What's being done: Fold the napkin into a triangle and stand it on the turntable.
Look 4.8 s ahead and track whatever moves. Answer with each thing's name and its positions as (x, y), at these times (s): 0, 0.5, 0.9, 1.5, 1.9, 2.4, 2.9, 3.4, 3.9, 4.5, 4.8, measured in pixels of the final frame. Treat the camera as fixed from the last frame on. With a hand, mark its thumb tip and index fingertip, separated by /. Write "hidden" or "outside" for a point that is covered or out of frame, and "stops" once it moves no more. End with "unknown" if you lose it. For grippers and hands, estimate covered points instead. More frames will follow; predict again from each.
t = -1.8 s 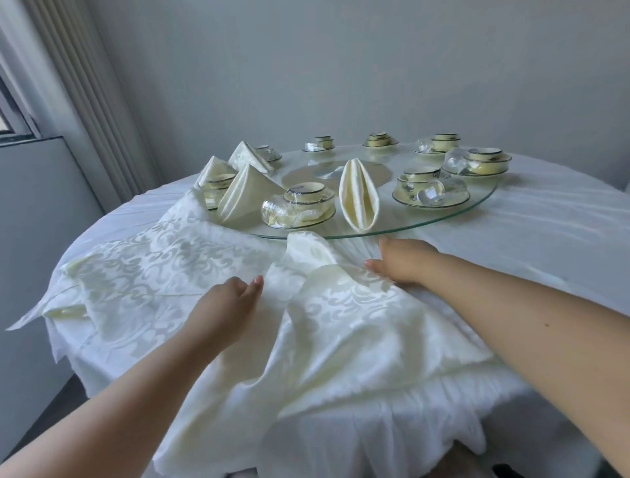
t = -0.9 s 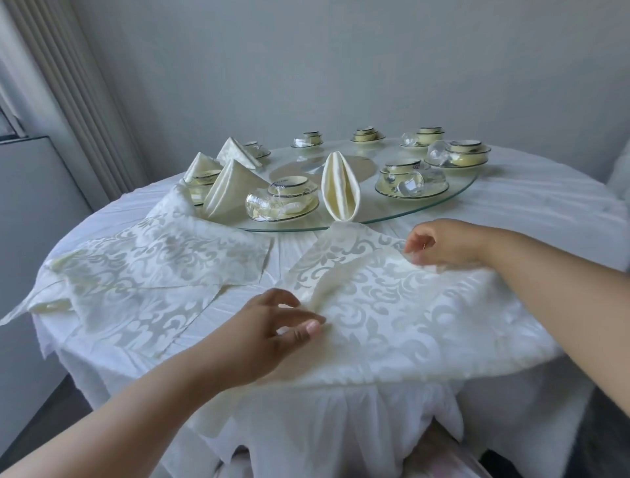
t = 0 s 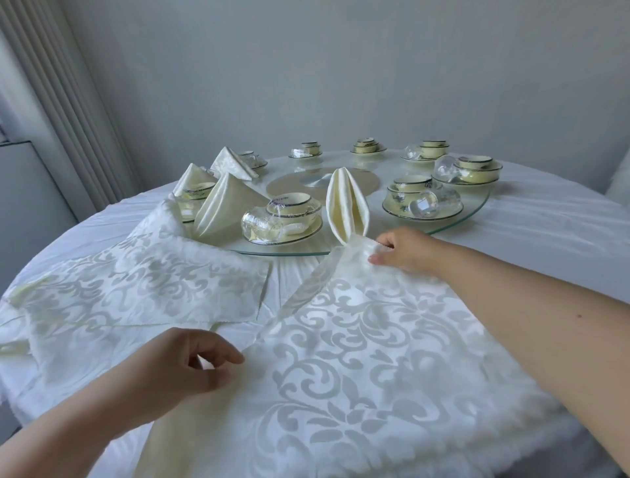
cream damask napkin: (359, 365) (349, 374) (360, 367) (464, 296) (434, 308) (387, 335) (397, 322) (396, 337) (396, 332) stops
left hand: (227, 379)/(244, 364) (211, 369)/(220, 354) (250, 347)/(235, 354) (283, 266)/(274, 297) (275, 263)/(260, 288) (280, 294)/(260, 311) (163, 358)/(158, 398) (220, 387)/(207, 418) (137, 350)/(142, 372) (118, 356)/(133, 371) (122, 339)/(137, 352)
right hand: (367, 258)/(382, 261) (355, 266)/(376, 260) (372, 247)/(391, 252) (515, 110)/(557, 132) (473, 145)/(492, 161) (394, 221)/(412, 213) (246, 318)/(267, 368) (260, 319)/(273, 362) stops

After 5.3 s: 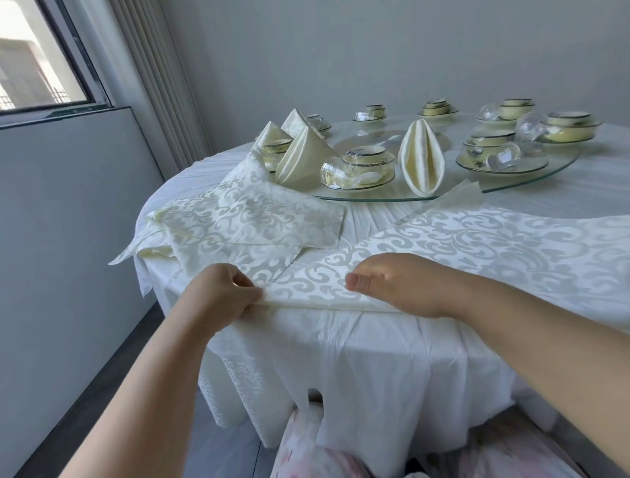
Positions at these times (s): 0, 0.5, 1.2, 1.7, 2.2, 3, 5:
cream damask napkin: (472, 251) (479, 258) (487, 261) (448, 295) (450, 292) (487, 251) (490, 263)
left hand: (260, 286)/(250, 297) (240, 298)/(249, 292) (267, 250)/(271, 244) (266, 248)/(261, 251) (273, 234)/(271, 234) (398, 204)/(390, 200) (415, 200)/(426, 195)
right hand: (342, 275)/(354, 294) (339, 296)/(339, 298) (358, 292)/(370, 292) (392, 237)/(401, 245) (384, 243)/(383, 224) (427, 273)/(437, 247) (416, 353)/(353, 310)

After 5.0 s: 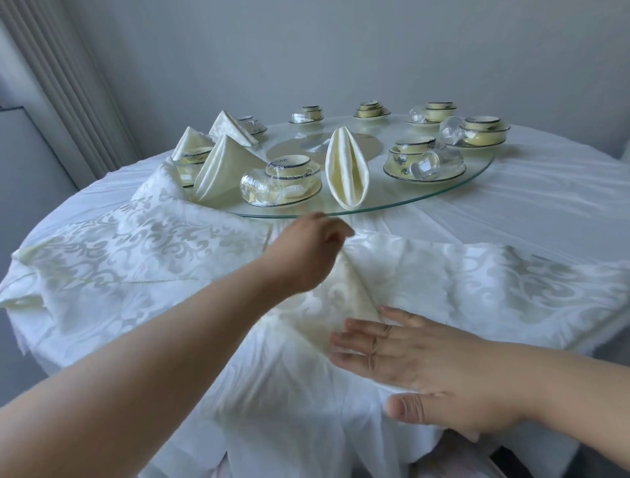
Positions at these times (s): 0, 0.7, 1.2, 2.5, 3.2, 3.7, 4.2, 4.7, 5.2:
cream damask napkin: (404, 296) (398, 297) (438, 327) (380, 302) (367, 310) (366, 314) (361, 335) (364, 316) (364, 308)
left hand: (331, 222)/(344, 214) (337, 292)/(341, 258) (420, 295)/(415, 252) (371, 283)/(382, 319) (355, 284)/(353, 273) (342, 252)/(349, 236) (333, 238)/(349, 242) (331, 247)/(346, 240) (336, 249)/(306, 241)
right hand: (310, 439)/(252, 371) (389, 393)/(366, 369) (454, 301)/(444, 302) (413, 239)/(405, 248) (346, 230)/(362, 232) (346, 231)/(359, 229) (371, 338)/(320, 303) (347, 266)/(344, 275) (347, 241)/(372, 234)

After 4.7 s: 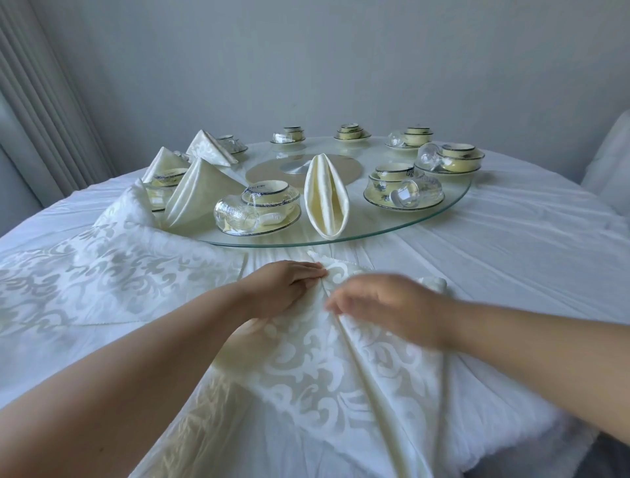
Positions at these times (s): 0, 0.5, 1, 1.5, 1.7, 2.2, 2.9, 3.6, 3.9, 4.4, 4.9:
cream damask napkin: (345, 355) (344, 346) (335, 254) (334, 254) (376, 423) (341, 364) (343, 363) (344, 362) (354, 362) (344, 349) (333, 358)
left hand: (309, 279)/(325, 271) (314, 281)/(284, 271) (317, 170)/(287, 167) (328, 231)/(261, 224) (357, 446)/(285, 408) (325, 330)/(300, 332) (322, 330)/(291, 323) (327, 330)/(297, 322) (351, 329)/(332, 293) outside/(384, 354) outside/(384, 354)
right hand: (323, 313)/(321, 318) (326, 273)/(353, 265) (332, 161)/(346, 161) (369, 235)/(388, 224) (398, 445)/(450, 440) (341, 328)/(353, 325) (343, 329)/(362, 324) (309, 291)/(338, 290) (315, 295)/(331, 293) (307, 295)/(328, 291) (285, 307)/(297, 299)

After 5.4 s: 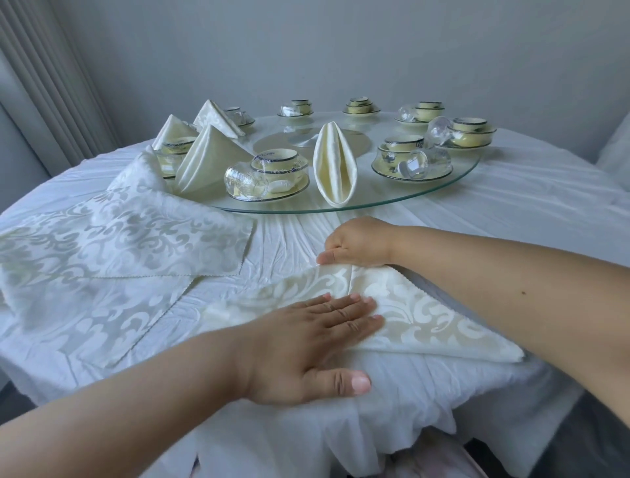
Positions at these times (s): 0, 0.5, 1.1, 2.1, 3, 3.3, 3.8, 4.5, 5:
cream damask napkin: (364, 310) (378, 307) (381, 311) (379, 311) (370, 261) (368, 260) (363, 258) (384, 263) (381, 264)
left hand: (368, 379)/(382, 312) (359, 300)/(377, 301) (357, 312)/(375, 298) (337, 341)/(365, 320) (321, 235)/(325, 257) (329, 229)/(321, 248) (330, 232)/(320, 243) (377, 258)/(361, 229) (372, 262)/(361, 231)
right hand: (315, 256)/(350, 255) (418, 252)/(434, 267) (400, 314)/(365, 275) (402, 277)/(362, 280) (389, 260)/(401, 259) (390, 245)/(419, 252) (383, 240)/(406, 258) (399, 202)/(417, 204) (411, 300)/(393, 251)

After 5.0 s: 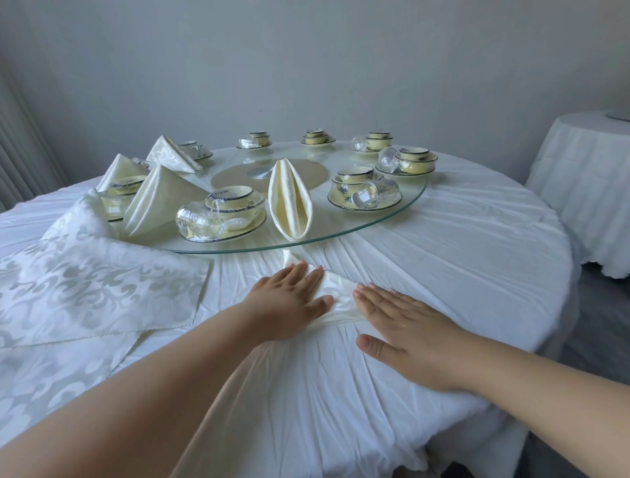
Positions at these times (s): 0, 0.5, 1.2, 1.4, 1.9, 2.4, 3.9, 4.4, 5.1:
cream damask napkin: (340, 299) (327, 299) (316, 293) (316, 291) (311, 283) (332, 272) (355, 266) (368, 249) (316, 187)
left hand: (332, 297)/(320, 264) (325, 312)/(318, 267) (297, 288)/(309, 262) (300, 285)/(309, 261) (278, 280)/(306, 250) (314, 248)/(290, 264) (175, 256)/(187, 236) (183, 210)/(176, 197) (298, 264)/(304, 237)
right hand: (366, 340)/(351, 285) (329, 323)/(322, 266) (299, 332)/(294, 303) (301, 332)/(296, 299) (307, 287)/(316, 292) (317, 256)/(346, 255) (355, 236)/(395, 248) (365, 218)/(404, 233) (320, 165)/(334, 176)

